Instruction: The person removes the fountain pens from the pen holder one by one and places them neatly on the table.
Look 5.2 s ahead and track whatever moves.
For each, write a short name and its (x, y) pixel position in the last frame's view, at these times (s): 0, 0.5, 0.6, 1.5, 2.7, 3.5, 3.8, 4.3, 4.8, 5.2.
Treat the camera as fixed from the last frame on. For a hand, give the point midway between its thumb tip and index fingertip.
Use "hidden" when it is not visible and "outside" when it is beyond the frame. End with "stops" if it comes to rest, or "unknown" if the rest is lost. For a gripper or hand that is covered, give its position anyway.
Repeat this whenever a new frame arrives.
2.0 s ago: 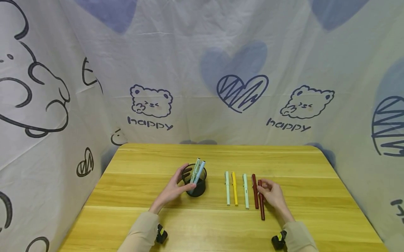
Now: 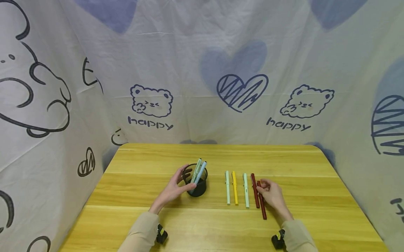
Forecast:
dark red fountain pen: (262, 200) (262, 199) (262, 199) (264, 194) (256, 194) (259, 193) (259, 192) stops
right hand: (255, 181) (255, 180) (255, 180) (256, 176) (251, 178) (254, 180) (254, 179) (254, 177) (227, 167) (207, 164)

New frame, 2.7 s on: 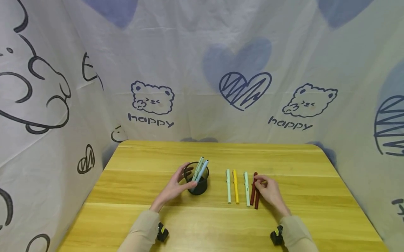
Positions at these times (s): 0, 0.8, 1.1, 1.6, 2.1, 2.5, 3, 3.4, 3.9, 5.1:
light blue fountain pen: (199, 176) (199, 176) (199, 176) (199, 176) (199, 176) (199, 176) (199, 176) (201, 177) (203, 176) (227, 169)
right hand: (251, 177) (255, 179) (255, 178) (254, 176) (228, 166) (208, 162) (203, 164) (203, 167) (207, 165) (233, 161)

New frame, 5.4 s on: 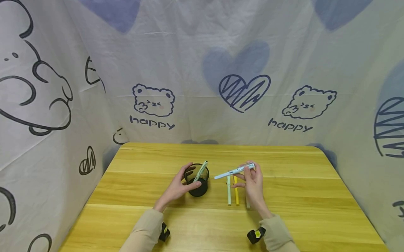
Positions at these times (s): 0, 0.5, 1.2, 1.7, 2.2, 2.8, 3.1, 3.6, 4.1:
light blue fountain pen: (235, 172) (242, 177) (248, 180) (245, 184) (242, 188) (244, 190) (246, 190) (250, 195) (250, 197)
right hand: (242, 162) (246, 164) (246, 168) (242, 171) (238, 174) (240, 176) (242, 176) (245, 179) (245, 184)

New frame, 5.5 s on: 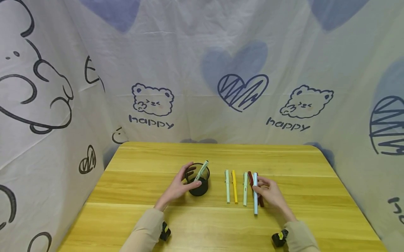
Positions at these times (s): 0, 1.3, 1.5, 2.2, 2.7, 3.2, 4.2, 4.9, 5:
light blue fountain pen: (256, 194) (264, 192) stops
right hand: (250, 179) (258, 180) (258, 180) (258, 180) (256, 176) (214, 164) (203, 167) (209, 162) (211, 161)

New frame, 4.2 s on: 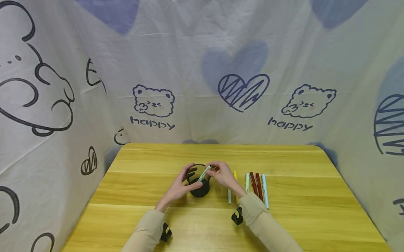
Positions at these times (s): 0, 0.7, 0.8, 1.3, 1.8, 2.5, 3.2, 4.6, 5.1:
pale green fountain pen: (201, 178) (205, 172) (206, 171) (218, 169) (231, 170) (254, 179) (270, 185) (273, 192) (273, 192)
right hand: (204, 168) (210, 163) (212, 162) (224, 159) (237, 159) (256, 165) (266, 170) (267, 180) (267, 180)

